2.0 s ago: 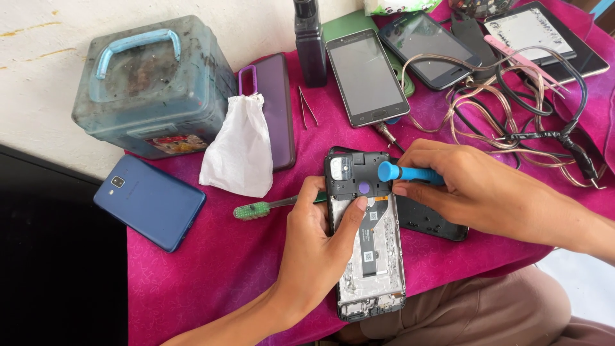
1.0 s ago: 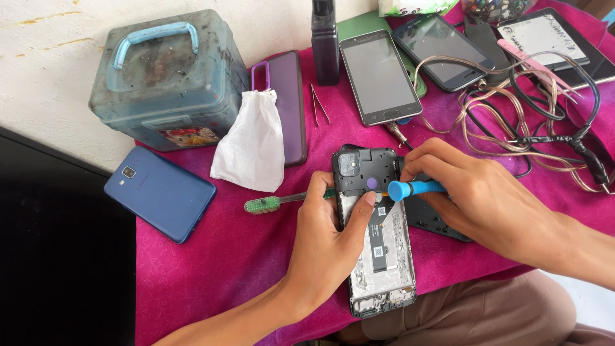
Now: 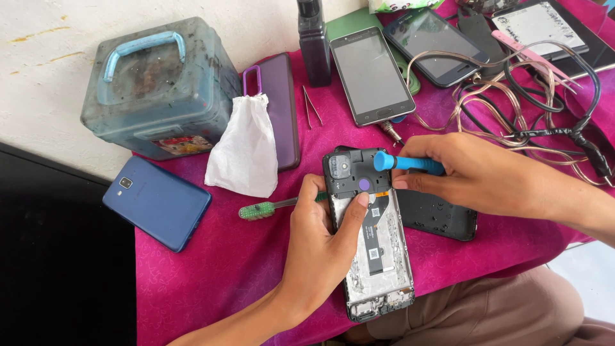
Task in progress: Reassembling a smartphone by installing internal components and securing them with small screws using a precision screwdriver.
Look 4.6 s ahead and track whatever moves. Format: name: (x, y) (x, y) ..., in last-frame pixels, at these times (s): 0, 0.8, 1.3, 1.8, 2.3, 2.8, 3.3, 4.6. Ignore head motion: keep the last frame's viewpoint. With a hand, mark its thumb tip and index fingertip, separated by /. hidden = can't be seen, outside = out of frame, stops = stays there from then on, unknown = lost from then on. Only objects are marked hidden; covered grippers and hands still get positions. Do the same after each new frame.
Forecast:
blue precision screwdriver: (411, 163) (418, 170) (420, 170) (420, 169) (421, 170) (421, 171) (426, 165) (444, 154)
right hand: (395, 183)/(406, 188) (398, 184)/(393, 174) (398, 185)/(394, 179) (399, 182)/(398, 179) (399, 184)/(399, 181) (399, 184)/(398, 179) (395, 182)/(418, 191) (401, 188)/(401, 191)

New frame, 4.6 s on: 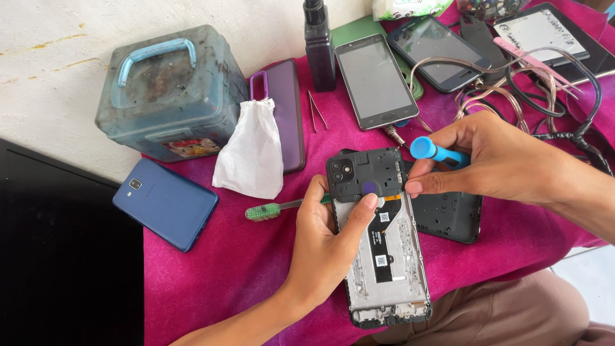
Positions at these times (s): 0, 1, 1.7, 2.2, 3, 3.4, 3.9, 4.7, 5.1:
opened smartphone with exposed internals: (379, 236) (379, 251) stops
blue precision screwdriver: (449, 157) (591, 203) (546, 219) (579, 182) (564, 239) (557, 232) (558, 234) (535, 240) (508, 249)
left hand: (372, 197)/(358, 194) (390, 212)/(386, 191) (389, 210)/(383, 198) (390, 210)/(378, 205) (392, 210)/(383, 201) (393, 210)/(382, 202) (392, 210)/(384, 198) (395, 211)/(384, 202) (397, 212)/(387, 196)
right hand: (406, 190)/(406, 193) outside/(584, 178) (515, 231)/(570, 210) (559, 198)/(576, 164) (522, 257)/(540, 244) (516, 249)/(536, 239) (517, 251)/(534, 240) (498, 257)/(516, 228) (524, 233)/(491, 231)

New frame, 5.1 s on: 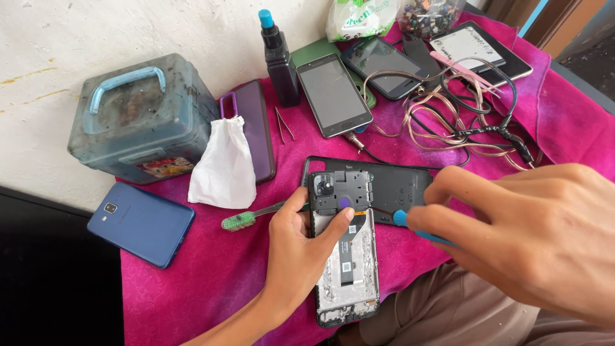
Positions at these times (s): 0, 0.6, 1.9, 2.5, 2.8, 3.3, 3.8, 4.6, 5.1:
blue precision screwdriver: (437, 229) (440, 209) (450, 221) (445, 217) (446, 219) (439, 217) (437, 218) (506, 181) (487, 184)
left hand: (352, 210)/(344, 198) (348, 208)/(337, 209) (348, 209)/(340, 207) (349, 210)/(342, 205) (348, 210)/(341, 203) (349, 211)/(342, 204) (349, 210)/(342, 204) (348, 211)/(340, 207) (347, 211)/(338, 209)
right hand: (448, 214)/(422, 215) (407, 203)/(484, 217) (448, 236)/(427, 216) (437, 229)/(422, 206) (429, 229)/(417, 204) (431, 230)/(418, 203) (431, 229)/(417, 205) (474, 198)/(480, 173) (487, 189)/(504, 184)

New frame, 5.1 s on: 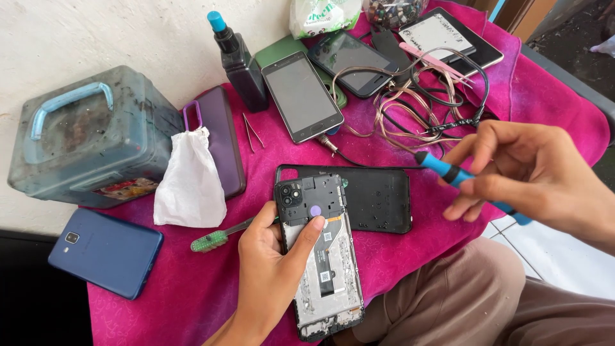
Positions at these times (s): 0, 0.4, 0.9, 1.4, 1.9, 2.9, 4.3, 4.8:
opened smartphone with exposed internals: (321, 256) (321, 256) (322, 257) (323, 257) (323, 258) (325, 266) (324, 266) (321, 268)
blue precision screwdriver: (461, 180) (450, 238) (456, 261) (452, 259) (450, 255) (460, 240) (402, 253) (357, 237)
left hand: (320, 220)/(312, 217) (321, 221)/(313, 214) (323, 221)/(315, 218) (323, 222)/(315, 219) (325, 222)/(317, 217) (331, 229)/(328, 223) (324, 234)/(326, 225) (321, 231)/(319, 229)
right hand: (462, 185)/(479, 179) (412, 243)/(393, 180) (411, 254)/(374, 202) (410, 251)/(374, 207) (409, 247)/(372, 214) (379, 237)/(332, 219) (319, 253)/(320, 244) (293, 172)/(295, 251)

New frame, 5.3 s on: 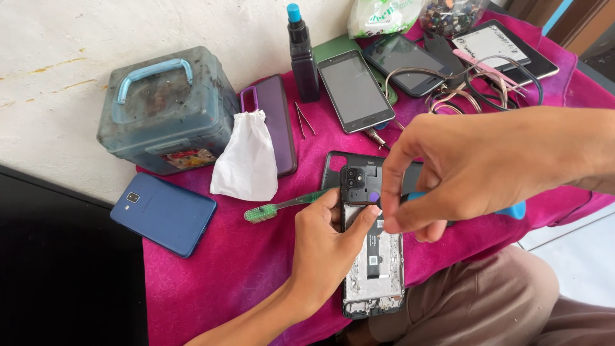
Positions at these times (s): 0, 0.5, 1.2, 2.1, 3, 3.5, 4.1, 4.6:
blue precision screwdriver: (447, 203) (433, 167) (470, 169) (451, 189) (454, 194) (447, 213) (424, 187) (417, 225)
left hand: (376, 209)/(370, 201) (378, 205)/(371, 210) (374, 198)/(373, 209) (370, 205)/(382, 191) (370, 205)/(373, 218) (371, 200)/(362, 227) (375, 205)/(341, 231) (375, 203)/(353, 229)
right hand: (392, 222)/(402, 239) (423, 189)/(388, 182) (492, 178)/(471, 162) (465, 194)/(463, 180) (461, 200)/(463, 185) (446, 228)/(442, 211) (427, 221)/(424, 188) (430, 252)/(411, 218)

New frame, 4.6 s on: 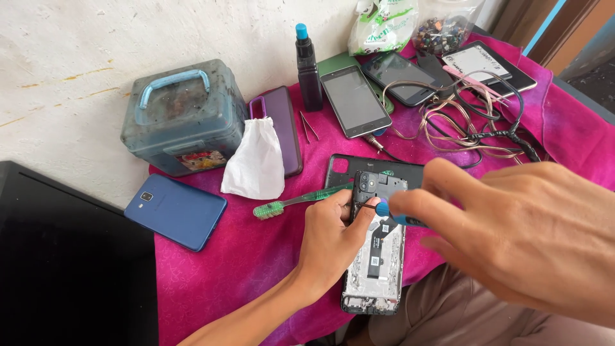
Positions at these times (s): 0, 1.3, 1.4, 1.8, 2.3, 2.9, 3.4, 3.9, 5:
opened smartphone with exposed internals: (376, 244) (376, 245) (376, 243) (375, 243) (376, 243) (376, 246) (375, 247) (376, 247) (368, 233)
blue precision screwdriver: (413, 216) (411, 201) (412, 201) (412, 203) (417, 199) (411, 204) (411, 208) (403, 213) (530, 173)
left hand: (375, 202)/(355, 226) (375, 204)/(361, 226) (376, 203)/(361, 225) (376, 203)/(363, 226) (375, 204)/(371, 218) (374, 205)/(359, 227) (376, 203)/(357, 229) (376, 205)/(365, 228) (347, 186)/(356, 180)
right hand: (425, 241)/(408, 209) (400, 221)/(459, 210) (397, 215)/(467, 209) (396, 218)/(464, 212) (410, 209)/(479, 205) (396, 224)/(461, 215) (397, 230)/(464, 222) (433, 215)/(431, 230) (512, 190)/(521, 151)

